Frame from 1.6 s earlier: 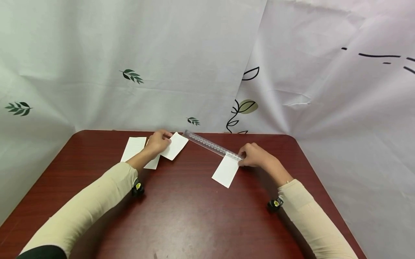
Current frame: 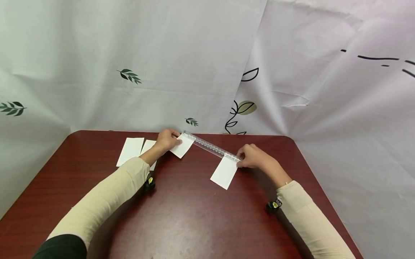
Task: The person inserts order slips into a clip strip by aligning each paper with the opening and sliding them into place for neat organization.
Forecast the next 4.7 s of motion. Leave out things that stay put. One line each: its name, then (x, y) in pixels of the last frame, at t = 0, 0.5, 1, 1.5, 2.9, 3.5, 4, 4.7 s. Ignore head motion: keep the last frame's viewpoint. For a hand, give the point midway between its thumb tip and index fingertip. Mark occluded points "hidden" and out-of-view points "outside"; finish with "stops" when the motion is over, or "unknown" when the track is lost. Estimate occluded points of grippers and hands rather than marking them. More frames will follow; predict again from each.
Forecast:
white paper order slip: (182, 145) (182, 145) (183, 145) (185, 146) (192, 151) (193, 151) (195, 153) (200, 155)
left hand: (175, 140) (177, 139) (177, 139) (179, 140) (188, 144) (188, 145) (191, 145) (196, 148)

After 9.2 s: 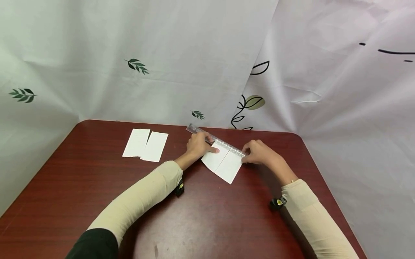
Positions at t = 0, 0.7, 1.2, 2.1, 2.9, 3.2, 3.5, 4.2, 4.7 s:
left hand: (212, 147) (210, 149) (207, 151) (198, 150) (187, 150) (182, 149) (173, 148) (152, 143) (138, 143)

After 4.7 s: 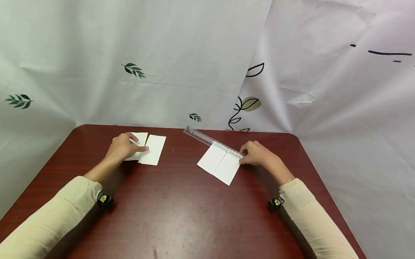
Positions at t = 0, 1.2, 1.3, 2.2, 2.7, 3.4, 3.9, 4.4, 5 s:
white paper order slip: (135, 146) (131, 146) (131, 146) (132, 143) (130, 140) (135, 140) (142, 141) (148, 142) (155, 141)
left hand: (136, 146) (124, 146) (124, 146) (124, 142) (119, 137) (125, 134) (132, 135) (139, 136) (146, 135)

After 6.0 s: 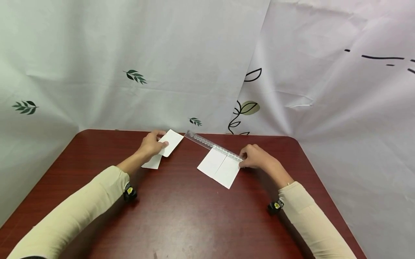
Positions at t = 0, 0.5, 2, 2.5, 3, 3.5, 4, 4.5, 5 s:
white paper order slip: (169, 143) (176, 143) (182, 144) (184, 144) (187, 145) (189, 147) (191, 148) stops
left hand: (161, 138) (168, 138) (174, 139) (177, 139) (180, 141) (182, 143) (185, 143) (186, 143) (188, 144)

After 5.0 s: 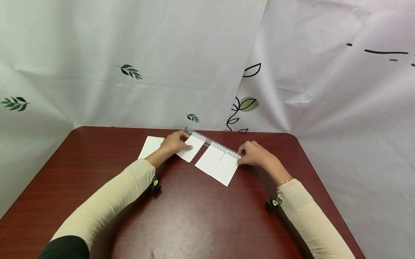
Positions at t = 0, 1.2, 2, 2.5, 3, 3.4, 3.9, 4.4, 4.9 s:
left hand: (186, 142) (190, 145) (193, 145) (192, 145) (190, 144) (186, 147) (177, 148) (167, 147) (153, 147)

